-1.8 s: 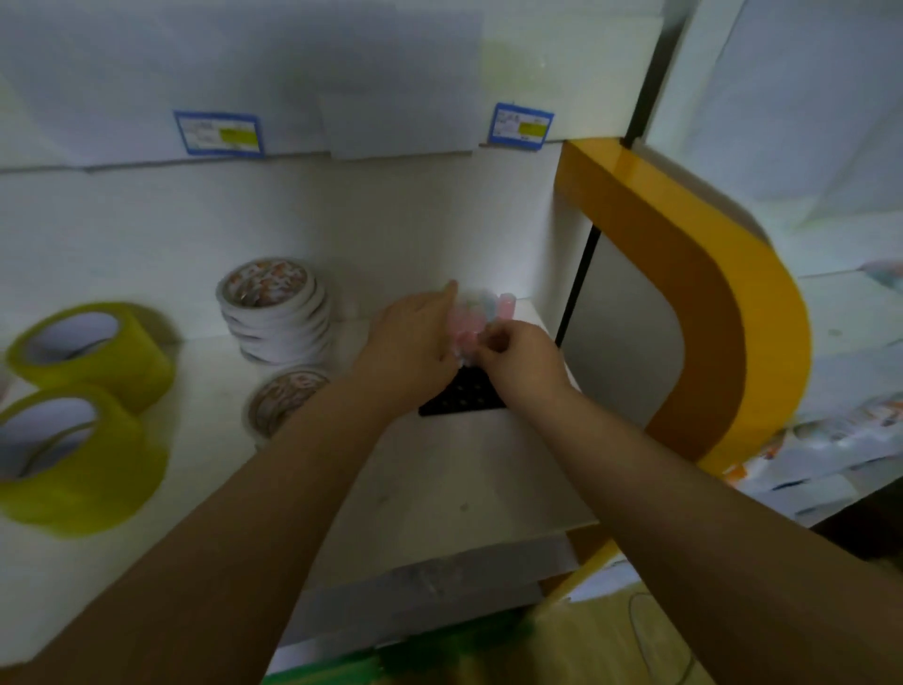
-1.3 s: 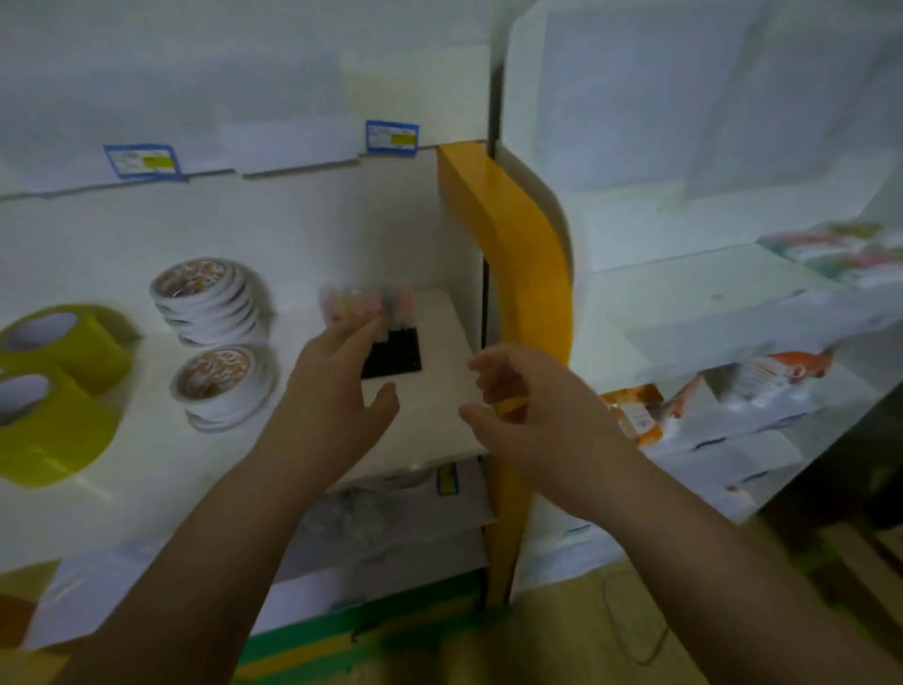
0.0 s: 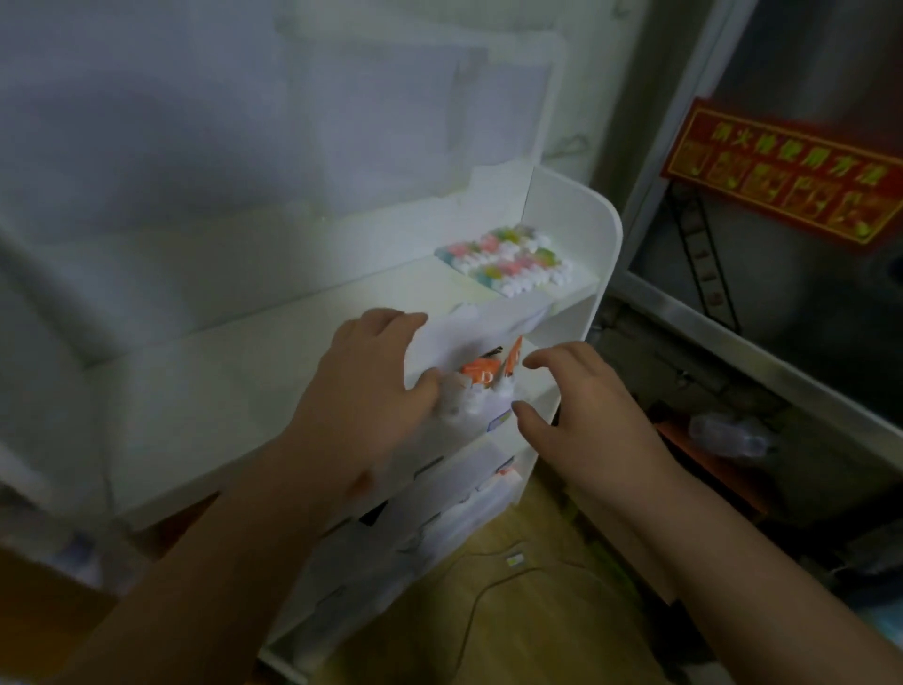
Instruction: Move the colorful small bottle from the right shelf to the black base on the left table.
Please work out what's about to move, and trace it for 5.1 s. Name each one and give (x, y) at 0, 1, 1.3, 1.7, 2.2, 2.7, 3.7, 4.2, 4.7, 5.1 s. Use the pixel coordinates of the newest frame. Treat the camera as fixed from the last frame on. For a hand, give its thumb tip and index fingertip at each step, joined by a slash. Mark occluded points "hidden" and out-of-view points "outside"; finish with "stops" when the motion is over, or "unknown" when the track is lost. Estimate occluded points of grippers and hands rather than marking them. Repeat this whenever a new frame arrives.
small blue bottle: (447, 257) (447, 257) (447, 257) (447, 257) (448, 246) (436, 250) (395, 293) (176, 480) outside hidden
small blue bottle: (487, 280) (487, 280) (487, 280) (487, 274) (517, 263) (529, 256) (457, 258) (309, 397) outside outside
left hand: (432, 365)/(422, 310) (452, 271)/(437, 234) (458, 259)/(440, 227) (460, 254)/(443, 237) (467, 244)/(442, 244) (454, 254)/(431, 231) (410, 296)/(399, 261) (213, 480)/(165, 433) unknown
right hand: (515, 403)/(518, 361) (496, 287)/(494, 272) (498, 287)/(499, 285) (494, 276)/(496, 275) (522, 262)/(518, 255) (531, 256)/(527, 248) (460, 269)/(462, 270) (306, 413)/(294, 391) outside outside

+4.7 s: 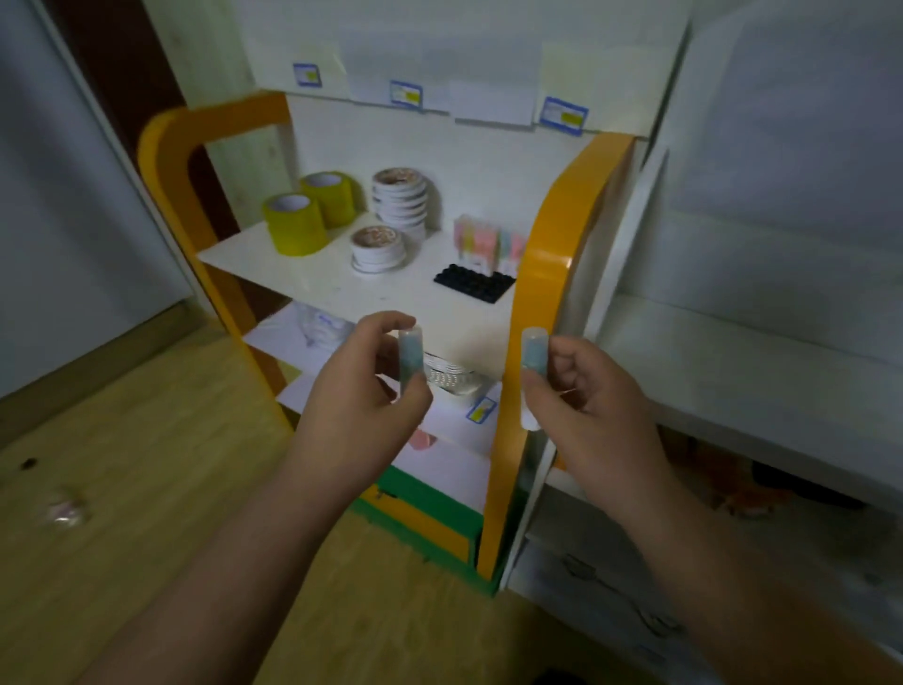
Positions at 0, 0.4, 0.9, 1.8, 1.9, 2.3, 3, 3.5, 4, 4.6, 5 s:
small blue bottle: (411, 356) (356, 295) (365, 227) (497, 234) (496, 241) (490, 250) (493, 250) (491, 250) (491, 248) (465, 233) hidden
small blue bottle: (533, 373) (432, 297) (435, 234) (476, 251) (480, 256) (494, 254) (506, 249) (509, 250) (507, 252) (472, 235) hidden
left hand: (423, 373)/(418, 324) (371, 311)/(362, 266) (376, 246)/(373, 207) (496, 240)/(505, 228) (494, 248)/(503, 234) (490, 239)/(499, 240) (494, 237)/(504, 242) (494, 237)/(504, 239) (490, 241)/(502, 237) (432, 277)/(449, 241) (517, 307)/(550, 254)
right hand: (523, 370)/(517, 352) (425, 293)/(419, 287) (430, 241)/(430, 230) (470, 266)/(477, 259) (473, 270)/(482, 265) (489, 265)/(496, 261) (506, 254)/(507, 259) (504, 258)/(509, 264) (506, 257)/(508, 266) (440, 278)/(458, 264) (557, 385)/(583, 358)

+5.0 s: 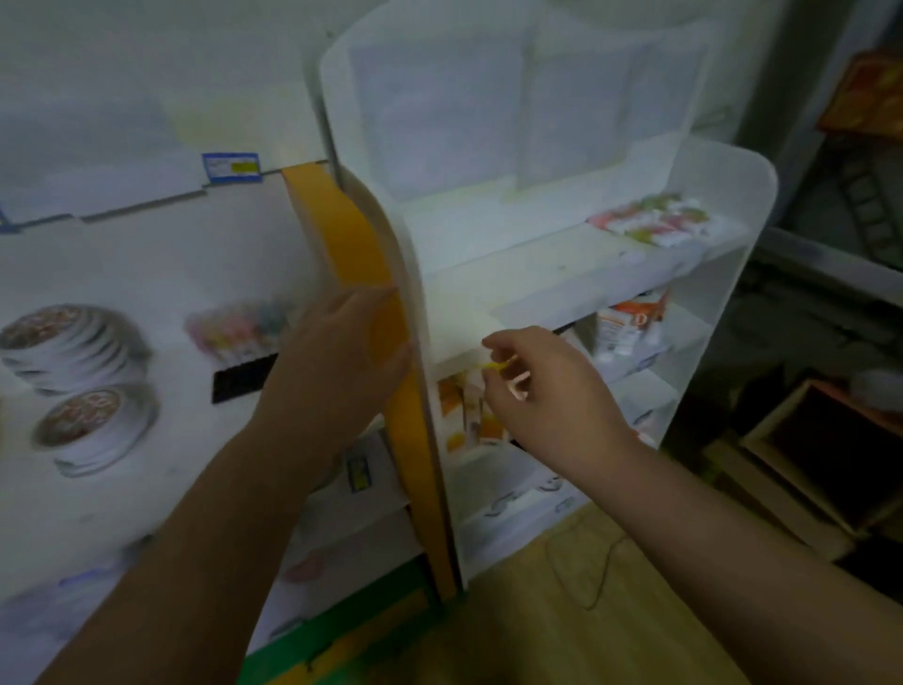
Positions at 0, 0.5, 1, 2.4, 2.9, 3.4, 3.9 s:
small pink bottle: hidden hidden (606, 224) (606, 224) (606, 224) (604, 218) (596, 195)
small yellow bottle: hidden hidden (641, 235) (641, 235) (663, 223) (685, 214) (656, 196)
left hand: (410, 340)/(397, 280) (636, 322)/(626, 272) (638, 252)/(633, 221) (627, 201)/(613, 178) (629, 207)/(610, 204) (615, 215)/(603, 211) (609, 199)/(605, 200)
right hand: (488, 372)/(481, 339) (714, 362)/(707, 323) (714, 283)/(705, 260) (655, 234)/(652, 237) (671, 219)/(670, 223) (691, 211)/(687, 209) (667, 201)/(665, 199)

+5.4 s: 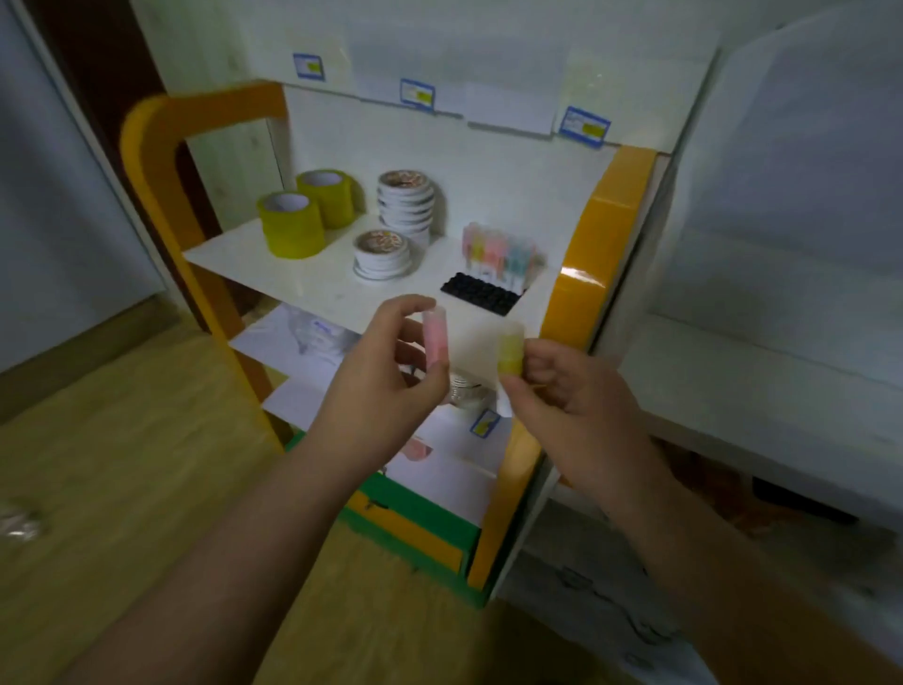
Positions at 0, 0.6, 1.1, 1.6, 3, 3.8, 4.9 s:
small pink bottle: (436, 340) (387, 252) (432, 216) (459, 245) (465, 246) (448, 229) hidden
small yellow bottle: (509, 366) (432, 266) (475, 241) (485, 252) (465, 240) (454, 235) hidden
left hand: (451, 356)/(443, 304) (397, 252)/(392, 227) (432, 225)/(435, 198) (459, 247)/(463, 240) (463, 250)/(469, 245) (443, 245)/(456, 205) (639, 462)/(688, 385)
right hand: (504, 374)/(495, 359) (426, 275)/(425, 264) (469, 254)/(471, 248) (484, 272)/(487, 277) (470, 263)/(471, 261) (463, 276)/(467, 278) (714, 563)/(755, 532)

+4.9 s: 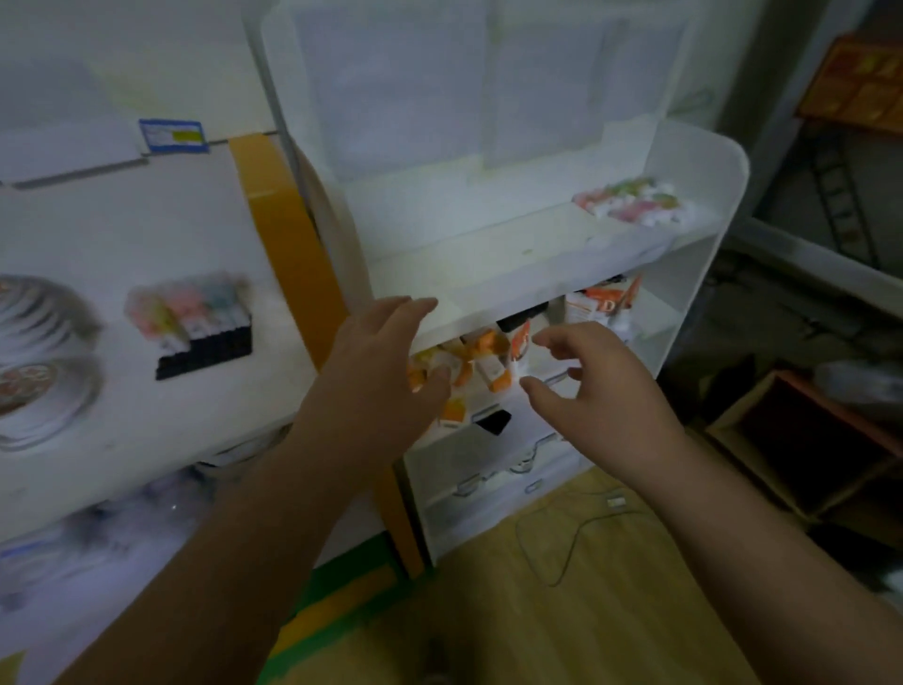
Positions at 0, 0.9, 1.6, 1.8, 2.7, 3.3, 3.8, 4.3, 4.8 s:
small pink bottle: hidden (588, 203) (588, 203) (588, 203) (587, 194) (580, 192) (574, 177) (490, 228) (306, 352)
small lilac bottle: hidden (629, 208) (629, 208) (629, 208) (673, 167) (675, 169) (630, 168) (547, 211) (382, 311)
left hand: (449, 361)/(434, 290) (581, 228)/(576, 193) (602, 195)/(590, 169) (604, 189)/(590, 166) (600, 183)/(589, 193) (596, 176)/(582, 189) (588, 177)/(580, 151) (505, 234)/(496, 195) (322, 335)/(301, 309)
right hand: (526, 379)/(527, 343) (624, 251)/(630, 224) (641, 210)/(640, 199) (641, 214)/(636, 210) (673, 160)/(665, 172) (671, 167)/(670, 186) (626, 157)/(628, 186) (543, 201)/(541, 227) (378, 313)/(374, 327)

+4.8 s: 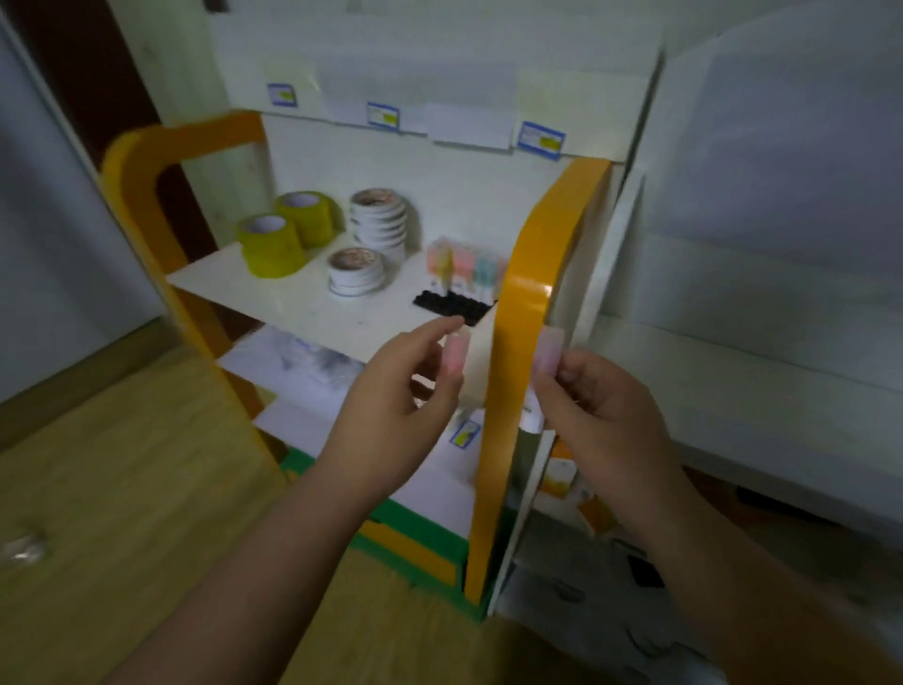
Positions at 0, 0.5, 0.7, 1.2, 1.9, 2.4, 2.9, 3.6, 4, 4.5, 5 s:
small pink bottle: (453, 356) (334, 336) (334, 304) (394, 240) (457, 267) (456, 276) (449, 274) (447, 267) (432, 252) hidden hidden
small lilac bottle: (543, 370) (409, 315) (391, 282) (426, 255) (452, 270) (454, 264) (459, 267) (457, 271) (439, 259) hidden hidden
left hand: (467, 352)/(473, 320) (341, 333)/(337, 301) (343, 303)/(340, 282) (393, 247)/(399, 225) (449, 261)/(447, 261) (434, 287)/(439, 276) (437, 265)/(448, 264) (431, 267)/(440, 269) (420, 257)/(432, 233) (464, 271)/(488, 247) (735, 484)/(758, 431)
right hand: (536, 369)/(526, 378) (401, 317)/(398, 319) (385, 279)/(380, 290) (415, 267)/(418, 259) (451, 278)/(453, 277) (454, 273)/(453, 266) (456, 281)/(455, 277) (455, 275)/(454, 288) (427, 291)/(433, 279) (481, 356)/(503, 321) (768, 631)/(794, 591)

